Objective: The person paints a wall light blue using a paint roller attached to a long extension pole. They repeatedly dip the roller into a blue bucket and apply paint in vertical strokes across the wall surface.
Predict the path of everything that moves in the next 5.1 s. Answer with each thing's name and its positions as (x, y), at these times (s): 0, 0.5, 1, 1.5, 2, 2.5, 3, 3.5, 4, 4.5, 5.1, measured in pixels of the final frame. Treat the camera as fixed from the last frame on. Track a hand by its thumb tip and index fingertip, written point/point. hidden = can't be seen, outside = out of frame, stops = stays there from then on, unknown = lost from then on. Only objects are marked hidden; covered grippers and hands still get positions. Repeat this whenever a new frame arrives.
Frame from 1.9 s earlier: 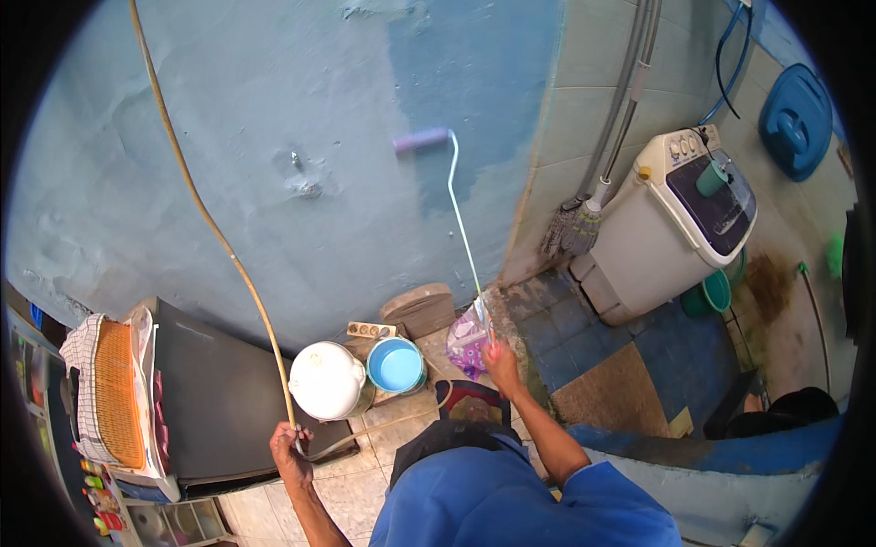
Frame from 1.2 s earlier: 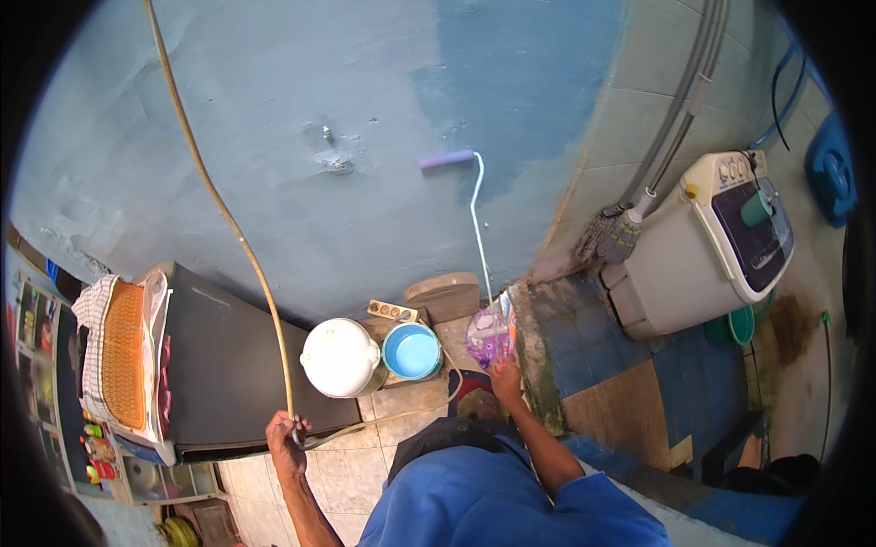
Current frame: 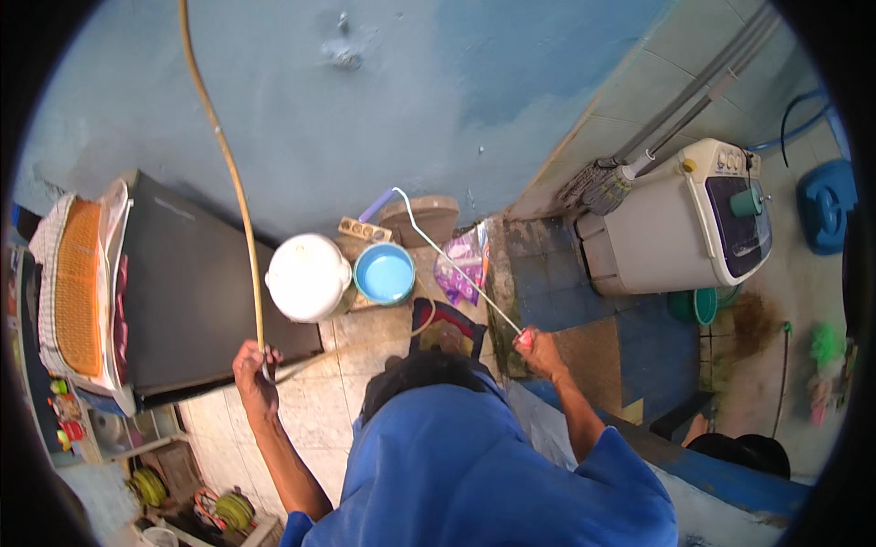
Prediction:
long-handled paint roller: (441, 252) (458, 293) (433, 275) (434, 280) (441, 305) (444, 317) (454, 325) (477, 198) (469, 77) (452, 141) (440, 199)
yellow hose: (230, 164) (269, 263) (273, 264) (271, 263) (277, 252) (275, 253) (263, 191) (246, 132) (232, 123) (227, 129) (226, 139)
left hand: (254, 352)/(263, 356) (268, 351)/(276, 352) (269, 354)/(278, 354) (270, 353)/(278, 353) (272, 344)/(281, 344) (271, 343)/(280, 344) (267, 341)/(275, 342) (261, 333)/(268, 333) (256, 340)/(263, 341) (255, 344)/(260, 346) (256, 347)/(263, 351)
right hand: (517, 342)/(524, 339) (537, 333)/(543, 322) (472, 290)/(478, 284) (471, 296)/(480, 289) (480, 336)/(488, 330) (494, 353)/(504, 345) (515, 387)/(524, 384) (505, 351)/(519, 344) (467, 235)/(488, 228) (453, 273)/(466, 270) (446, 308)/(457, 308)

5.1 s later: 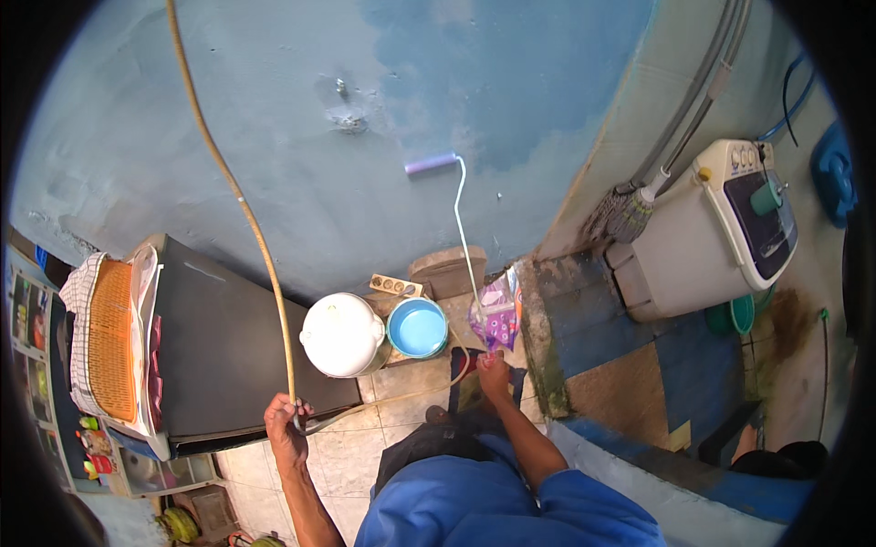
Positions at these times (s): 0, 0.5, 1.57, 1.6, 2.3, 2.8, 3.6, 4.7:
long-handled paint roller: (465, 249) (484, 262) (476, 254) (476, 253) (460, 244) (451, 225) (492, 168) (519, 178)
yellow hose: (246, 209) (235, 215) (240, 222) (240, 221) (239, 227) (238, 230) (242, 208) (267, 190)
left hand: (289, 404)/(296, 407) (283, 410)/(288, 411) (286, 412)/(293, 413) (285, 412)/(293, 414) (288, 419)/(295, 421) (292, 422)/(299, 424) (296, 416)/(303, 418) (313, 396)/(321, 396)
right hand: (480, 357)/(491, 356) (493, 360)/(501, 362) (487, 352)/(497, 351) (488, 356)/(498, 355) (474, 353)/(485, 351) (462, 336)/(473, 334) (505, 305)/(517, 304) (526, 323)/(537, 324)

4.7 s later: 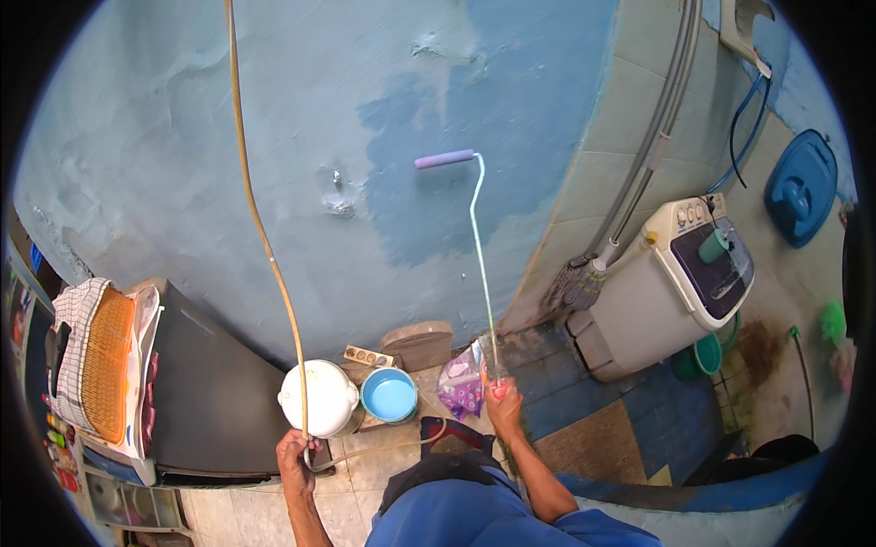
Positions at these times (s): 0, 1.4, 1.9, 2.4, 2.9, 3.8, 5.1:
long-handled paint roller: (480, 260) (466, 213) (448, 209) (457, 310) (409, 203) (425, 316) (428, 286)
yellow hose: (271, 258) (280, 252) (271, 258) (268, 259) (265, 263) (261, 273) (254, 280)
left hand: (301, 439)/(308, 441) (306, 429)/(313, 431) (302, 434)/(306, 440) (298, 437)/(304, 441) (301, 443)/(307, 446) (292, 450)/(299, 452) (286, 455)/(292, 458)
right hand: (488, 384)/(499, 385) (476, 347)/(486, 347) (457, 347)/(468, 347) (483, 412)/(492, 412) (433, 341)/(444, 341) (442, 417)/(452, 417) (442, 398)/(453, 398)

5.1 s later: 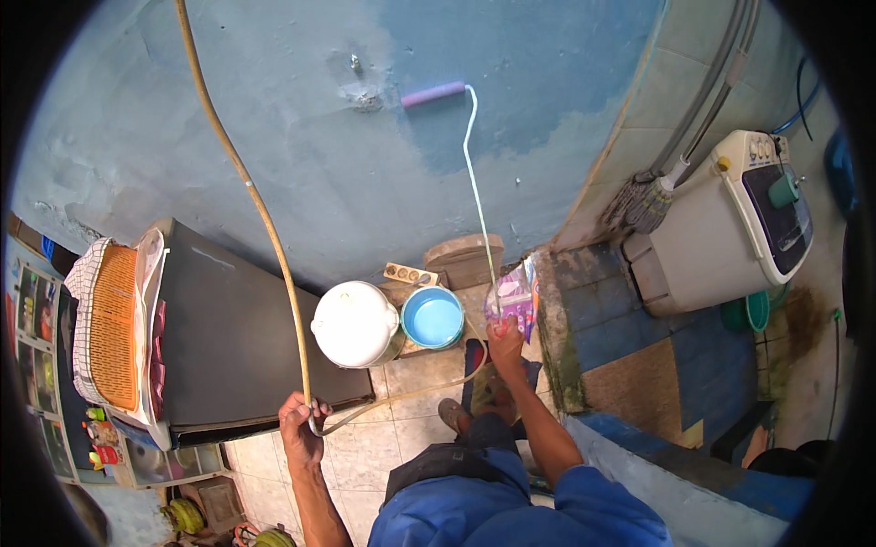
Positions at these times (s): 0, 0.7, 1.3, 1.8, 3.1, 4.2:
long-handled paint roller: (476, 194) (474, 181) (455, 117) (445, 75) (553, 36) (499, 337)
yellow hose: (257, 200) (264, 200) (266, 190) (270, 180) (273, 176) (293, 200)
left hand: (303, 407)/(311, 409) (310, 411)/(320, 412) (312, 408)/(319, 409) (314, 399)/(320, 400) (332, 389)/(340, 391) (300, 374)/(311, 376)
right hand: (491, 326)/(503, 327) (487, 322)/(499, 320) (466, 275)/(480, 275) (460, 248)/(476, 248) (568, 207)/(582, 210) (572, 425)/(583, 410)

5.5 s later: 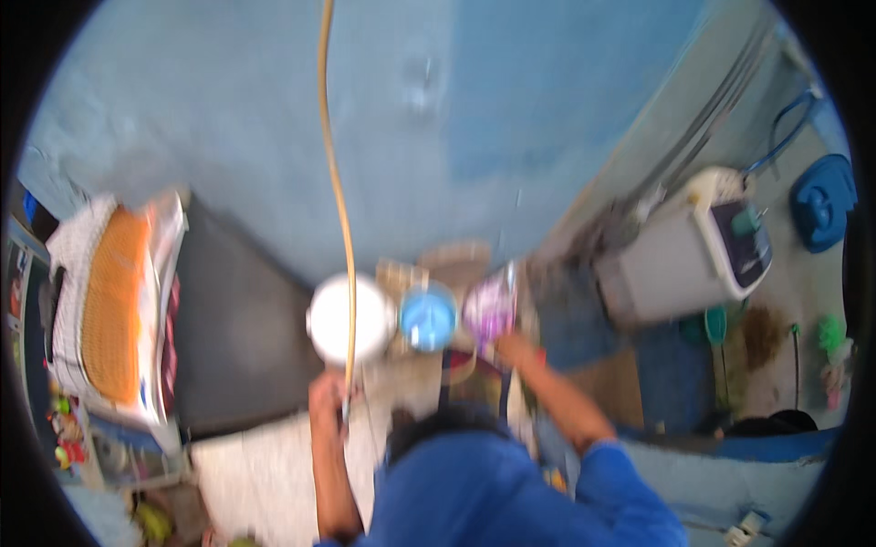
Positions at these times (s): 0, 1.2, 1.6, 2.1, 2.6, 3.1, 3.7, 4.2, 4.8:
long-handled paint roller: (469, 336) (469, 356) (480, 361) (487, 368) (494, 341) (625, 93) hidden hidden hidden
yellow hose: (342, 212) (311, 172) (328, 252) (293, 99) (288, 39) (283, 33) (267, 32) (287, 26) (293, 37)
left hand: (340, 390)/(347, 388) (319, 357)/(326, 370) (322, 361)/(331, 364) (321, 343)/(328, 341) (311, 342)/(318, 341) (305, 343)/(312, 344) (296, 356)/(304, 356) (302, 355)/(311, 354) (309, 353)/(317, 353)
right hand: (497, 348)/(499, 347) (510, 381)/(519, 383) (523, 399)/(530, 394) (529, 422)/(537, 419) (533, 429)/(540, 423) (609, 314)/(616, 301) outside outside outside

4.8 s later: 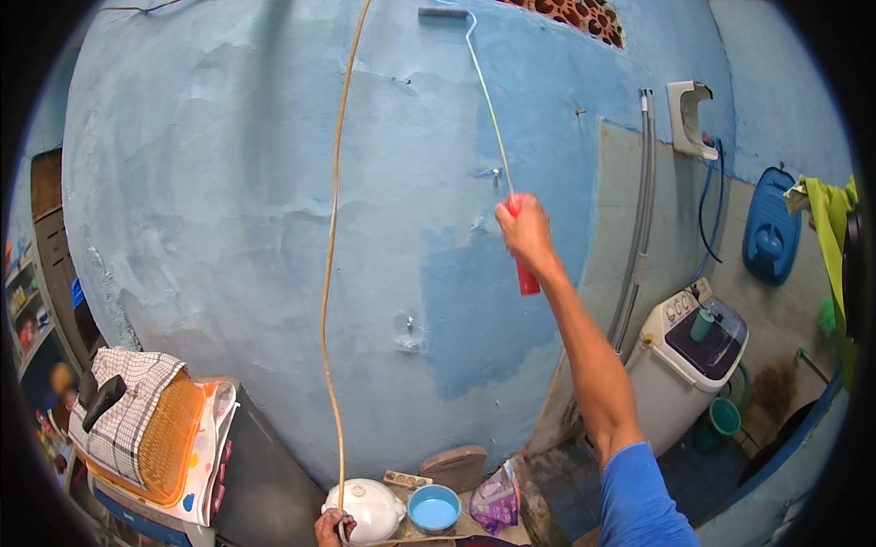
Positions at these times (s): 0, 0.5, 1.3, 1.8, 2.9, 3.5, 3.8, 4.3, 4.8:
long-handled paint roller: (493, 116) (514, 110) (514, 105) (489, 84) (463, 101) (457, 151) (494, 183) (501, 146) (501, 137)
left hand: (335, 512)/(341, 513) (340, 508)/(346, 508) (345, 506)/(352, 506) (349, 506)/(353, 506) (341, 506)/(346, 506) (341, 502)/(348, 502) (337, 501)/(346, 502) (343, 502)/(350, 502) (351, 499)/(355, 500)
right hand: (501, 204)/(516, 210) (519, 196)/(535, 200) (524, 188)/(537, 199) (501, 166)/(516, 170) (468, 184)/(483, 181) (468, 250)/(487, 247) (494, 298)/(512, 299) (512, 247)/(530, 246) (512, 236)/(528, 236)

